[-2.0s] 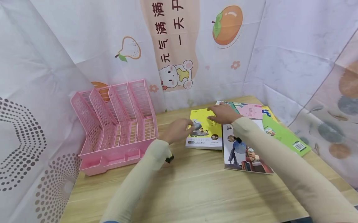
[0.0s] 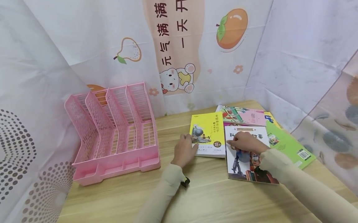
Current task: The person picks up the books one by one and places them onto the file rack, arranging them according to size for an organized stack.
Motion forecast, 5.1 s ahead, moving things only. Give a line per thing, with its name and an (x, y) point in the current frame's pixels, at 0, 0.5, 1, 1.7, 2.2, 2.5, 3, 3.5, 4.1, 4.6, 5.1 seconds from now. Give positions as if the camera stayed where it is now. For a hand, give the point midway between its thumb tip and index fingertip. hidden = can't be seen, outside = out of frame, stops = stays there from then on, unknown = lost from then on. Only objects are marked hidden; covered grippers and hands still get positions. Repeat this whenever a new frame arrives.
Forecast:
yellow book: (208, 134) (207, 134) (209, 131) (217, 127) (221, 118) (217, 119) (209, 122) (201, 122) (179, 118) (162, 114) (143, 116)
left hand: (199, 143) (201, 149) (205, 140) (200, 139) (195, 137) (195, 134) (204, 138) (200, 137) (182, 134) (167, 131) (150, 136)
right hand: (236, 146) (231, 149) (228, 144) (231, 132) (236, 125) (233, 126) (224, 129) (225, 127) (218, 132) (205, 135) (187, 141)

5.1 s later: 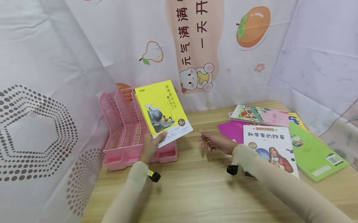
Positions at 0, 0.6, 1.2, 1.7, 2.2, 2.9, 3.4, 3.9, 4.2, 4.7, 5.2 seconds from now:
yellow book: (163, 112) (144, 113) (133, 115) (129, 117) (119, 117) (103, 117) (91, 120) (102, 120) (109, 120) stops
left hand: (169, 130) (153, 131) (144, 133) (140, 136) (131, 135) (115, 135) (103, 140) (107, 141) (111, 141) (108, 129) (105, 121)
right hand: (204, 137) (189, 143) (178, 141) stops

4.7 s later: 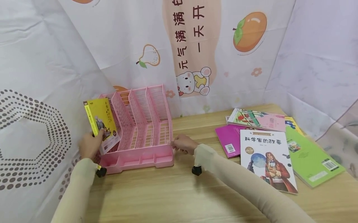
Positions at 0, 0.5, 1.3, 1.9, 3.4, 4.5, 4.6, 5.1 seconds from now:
left hand: (103, 133) (100, 125) (106, 133) (104, 134) (147, 132) (169, 131) (171, 131) (179, 132)
right hand: (174, 147) (174, 146) (174, 148) (173, 147) (177, 135) (195, 132) (198, 132) (207, 130)

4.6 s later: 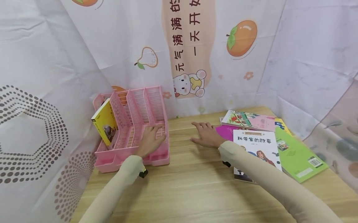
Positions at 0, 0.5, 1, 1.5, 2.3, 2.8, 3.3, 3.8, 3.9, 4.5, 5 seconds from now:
white book with scientist cover: (257, 156) (257, 156) (257, 156) (257, 156) (257, 156) (257, 156) (257, 156) (257, 156) (258, 155) (251, 140) (242, 140)
left hand: (167, 130) (175, 131) (187, 133) (193, 136) (200, 142) (203, 144) (208, 145) (208, 146) (208, 147) (216, 154) (222, 157)
right hand: (194, 131) (202, 130) (212, 128) (220, 128) (248, 123) (273, 128) (275, 149) (277, 148) (276, 145) (274, 135) (263, 133)

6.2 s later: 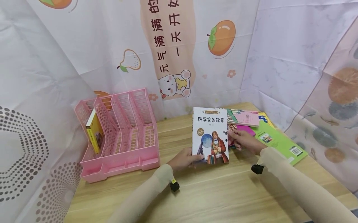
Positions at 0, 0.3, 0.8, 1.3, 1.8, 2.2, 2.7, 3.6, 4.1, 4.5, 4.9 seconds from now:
white book with scientist cover: (210, 135) (204, 130) (192, 124) (177, 117) (161, 113) (149, 111) (139, 113) (129, 116) (121, 116) (108, 115) (93, 117)
left hand: (208, 158) (202, 154) (191, 148) (179, 140) (166, 138) (156, 134) (147, 136) (137, 138) (130, 140) (120, 138) (108, 139)
right hand: (233, 137) (227, 141) (219, 144) (207, 145) (198, 148) (193, 149) (185, 149) (158, 148) stops

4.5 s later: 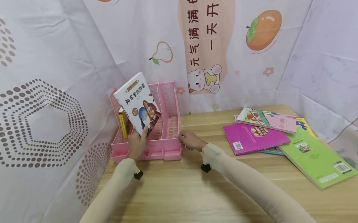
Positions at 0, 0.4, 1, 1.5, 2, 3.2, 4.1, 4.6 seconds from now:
white book with scientist cover: (138, 105) (125, 105) (122, 106) (126, 109) (137, 109) (142, 115) stops
left hand: (148, 128) (137, 127) (133, 128) (134, 130) (141, 129) (147, 128) (149, 130) (145, 122)

